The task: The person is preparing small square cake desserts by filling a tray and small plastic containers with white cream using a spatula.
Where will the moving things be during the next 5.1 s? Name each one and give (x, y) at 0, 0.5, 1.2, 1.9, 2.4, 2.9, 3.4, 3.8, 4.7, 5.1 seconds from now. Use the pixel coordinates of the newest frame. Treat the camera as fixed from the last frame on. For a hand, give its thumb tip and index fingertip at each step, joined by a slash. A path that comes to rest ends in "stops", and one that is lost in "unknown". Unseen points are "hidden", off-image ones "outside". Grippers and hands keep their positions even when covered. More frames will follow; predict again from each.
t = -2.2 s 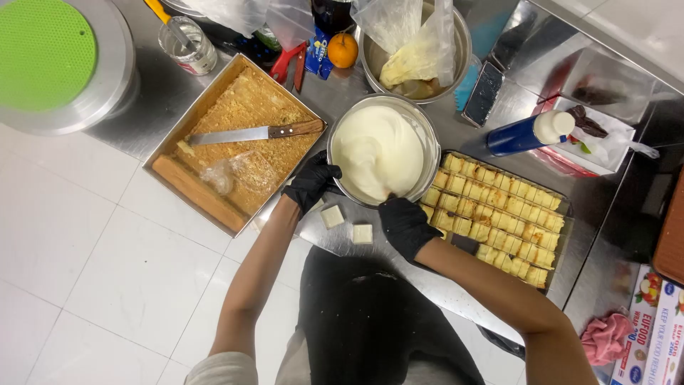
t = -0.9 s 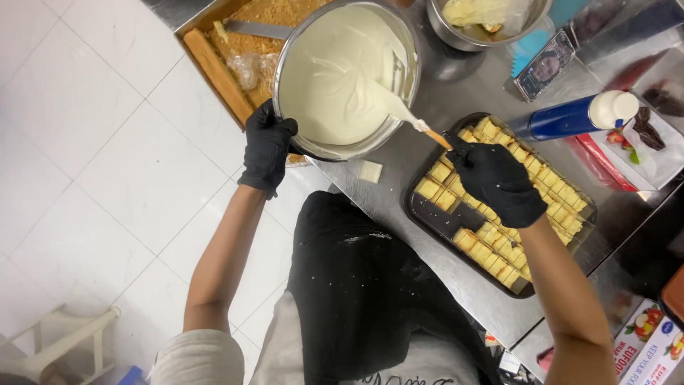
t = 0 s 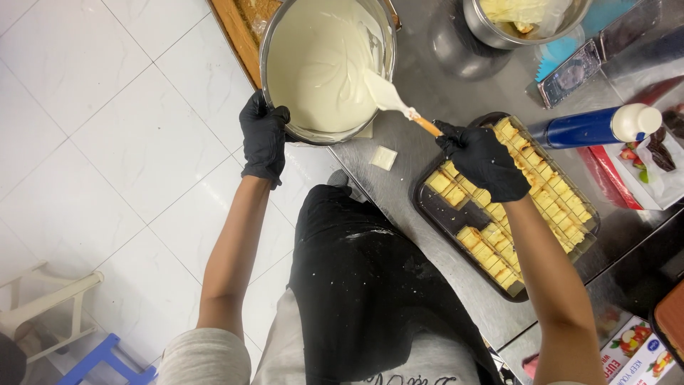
steel mixing bowl of white cream: (328, 66) (323, 66) (320, 64) (306, 64) (306, 64) (350, 83) (362, 95) (361, 94) (356, 91) (347, 87)
orange spatula: (411, 113) (413, 130) (418, 137) (414, 145) (416, 141) (446, 136) (442, 172) (443, 169) (436, 179) (435, 178)
left hand: (284, 112)/(286, 94) (282, 112)/(282, 94) (281, 109)/(279, 101) (270, 109)/(267, 98) (269, 109)/(264, 98) (299, 130)/(300, 110) (313, 140)/(313, 119) (314, 140)/(314, 116) (311, 136)/(312, 114) (301, 132)/(302, 120)
right hand: (441, 140)/(438, 123) (450, 164)/(444, 144) (454, 171)/(450, 154) (446, 173)/(442, 155) (448, 175)/(445, 152) (486, 179)/(484, 155) (483, 207)/(478, 185) (484, 208)/(477, 182) (488, 222)/(471, 191) (468, 218)/(470, 191)

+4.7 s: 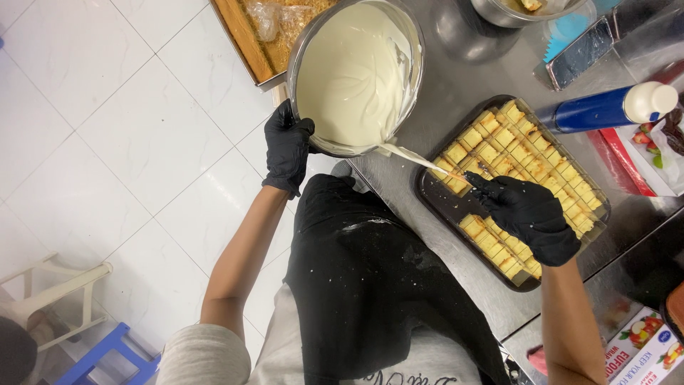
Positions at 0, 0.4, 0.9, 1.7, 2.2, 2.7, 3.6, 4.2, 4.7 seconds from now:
steel mixing bowl of white cream: (355, 77) (345, 73) (355, 70) (379, 49) (404, 54) (410, 73) (438, 78) stops
orange spatula: (438, 169) (437, 168) (441, 166) (454, 148) (446, 143) (508, 216) (463, 138) stops
small square plastic dessert cup: (359, 110) (359, 110) (359, 110) (359, 110) (359, 110) (359, 110) (359, 110) (339, 118) (327, 113)
left hand: (310, 124)/(310, 102) (299, 120)/(299, 108) (306, 117)/(307, 104) (323, 98)/(323, 76) (337, 96)/(346, 74) (345, 101)/(353, 85) (337, 104)/(327, 93) (348, 141)/(334, 114) (341, 134)/(325, 112)
right hand: (491, 211)/(473, 179) (470, 207)/(473, 180) (479, 195)/(474, 174) (483, 195)/(479, 173) (477, 186)/(465, 182) (542, 269)/(531, 260) (469, 246)/(449, 239) (422, 284)/(412, 290) (438, 313)/(428, 314)

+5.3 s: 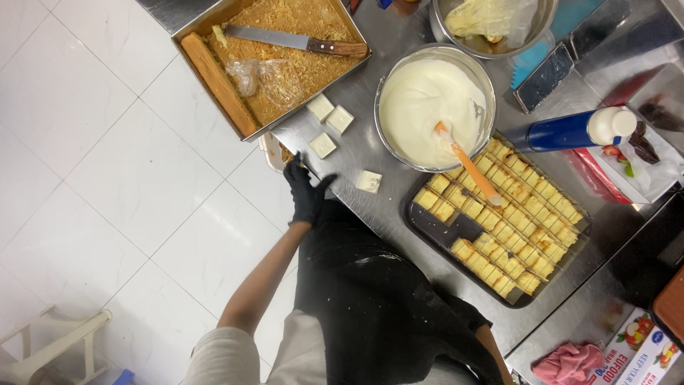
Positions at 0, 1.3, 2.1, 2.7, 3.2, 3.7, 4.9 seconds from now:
steel mixing bowl of white cream: (435, 108) (435, 108) (435, 108) (435, 108) (435, 108) (435, 108) (418, 119)
orange spatula: (465, 160) (465, 160) (465, 160) (465, 160) (465, 160) (455, 159) (450, 111)
small square plastic dessert cup: (369, 182) (356, 175) (353, 164) (350, 137) (350, 137) (350, 137) hidden
small square plastic cup with sponge cake: (426, 199) (426, 199) (426, 199) (426, 199) (432, 206) (382, 188) (398, 192)
left hand: (339, 180)/(301, 156) (364, 187)/(353, 160) (358, 176)/(344, 150) (372, 181)/(371, 160) (423, 218)/(427, 180) (370, 202)/(369, 162) (358, 145)/(363, 133)
right hand: (459, 344)/(450, 341) (439, 299)/(432, 297) (434, 299)/(431, 296) (431, 301)/(428, 294) (437, 298)/(430, 302) (457, 198)/(475, 160) (479, 144)/(467, 108)

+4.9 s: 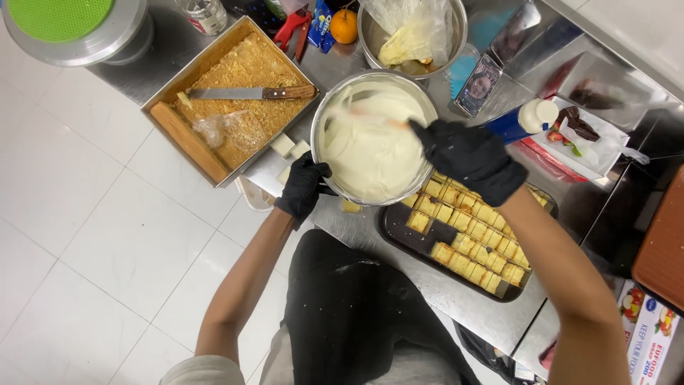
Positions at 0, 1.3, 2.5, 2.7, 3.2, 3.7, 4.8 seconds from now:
steel mixing bowl of white cream: (375, 137) (329, 147) (314, 148) (313, 148) (315, 149) (309, 149) (301, 146)
orange spatula: (399, 125) (408, 183) (403, 194) (404, 196) (403, 193) (406, 202) (401, 208)
left hand: (328, 169)/(330, 157) (284, 188)/(285, 169) (278, 190)/(271, 161) (278, 190)/(270, 162) (278, 192)/(268, 162) (274, 192)/(266, 162) (268, 187)/(265, 170)
right hand: (428, 149)/(409, 120) (438, 215)/(436, 201) (439, 231)/(429, 207) (441, 234)/(431, 208) (441, 228)/(430, 204) (448, 241)/(437, 219) (433, 237)/(424, 212)

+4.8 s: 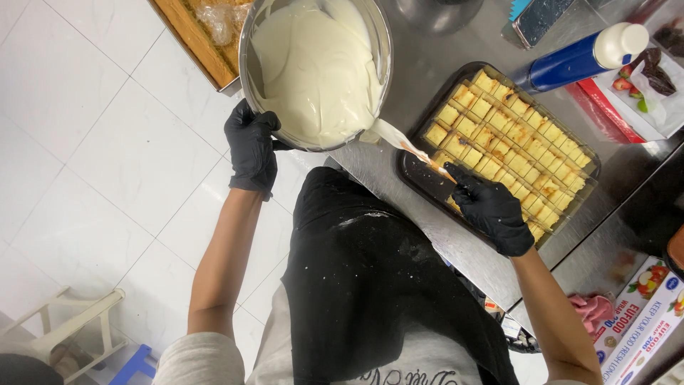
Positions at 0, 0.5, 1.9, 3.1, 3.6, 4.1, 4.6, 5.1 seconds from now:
steel mixing bowl of white cream: (315, 70) (308, 68) (453, 98) (442, 93) (449, 93) (446, 92) (437, 86) (426, 71)
orange spatula: (422, 157) (427, 161) (492, 190) (486, 202) (492, 201) (490, 205) (475, 201) (494, 185)
left hand: (274, 118)/(272, 98) (269, 118)/(267, 97) (392, 124)/(385, 87) (384, 122)/(379, 86) (390, 121)/(383, 84) (386, 118)/(386, 82) (376, 114)/(381, 86) (364, 104)/(370, 69)
right hand: (454, 193)/(449, 164) (465, 202)/(459, 172) (518, 245)/(519, 215) (512, 259)/(511, 248) (512, 250)/(516, 225) (520, 263)/(522, 253) (501, 250)/(501, 239) (522, 238)/(525, 212)

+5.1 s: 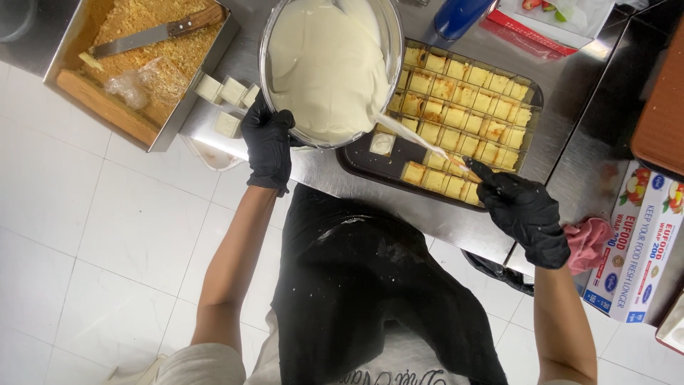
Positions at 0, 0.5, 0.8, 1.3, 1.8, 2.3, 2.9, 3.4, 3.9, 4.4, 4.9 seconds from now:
steel mixing bowl of white cream: (331, 67) (330, 57) (330, 55) (329, 55) (327, 54) (326, 54) (321, 51) (343, 55) (368, 59) stops
orange spatula: (437, 151) (421, 114) (416, 125) (424, 124) (423, 140) (418, 139) (418, 142) (437, 114) (443, 132) (446, 145) (442, 145)
left hand: (287, 119)/(278, 86) (290, 107)/(268, 75) (292, 104)/(273, 73) (293, 103)/(270, 73) (290, 101)/(284, 83) (288, 102)/(280, 78) (281, 104)/(276, 77) (296, 107)/(287, 69) (319, 103)/(299, 69) (318, 101)/(295, 66) (320, 99)/(296, 63)
right hand: (482, 193)/(475, 167) (452, 143)/(442, 117) (454, 161)/(441, 136) (463, 165)/(452, 135) (462, 175)/(453, 148) (453, 175)/(447, 149) (453, 176)/(445, 149) (474, 161)/(469, 131) (473, 171)/(472, 147) (481, 187)/(480, 161) (479, 183)/(476, 159)

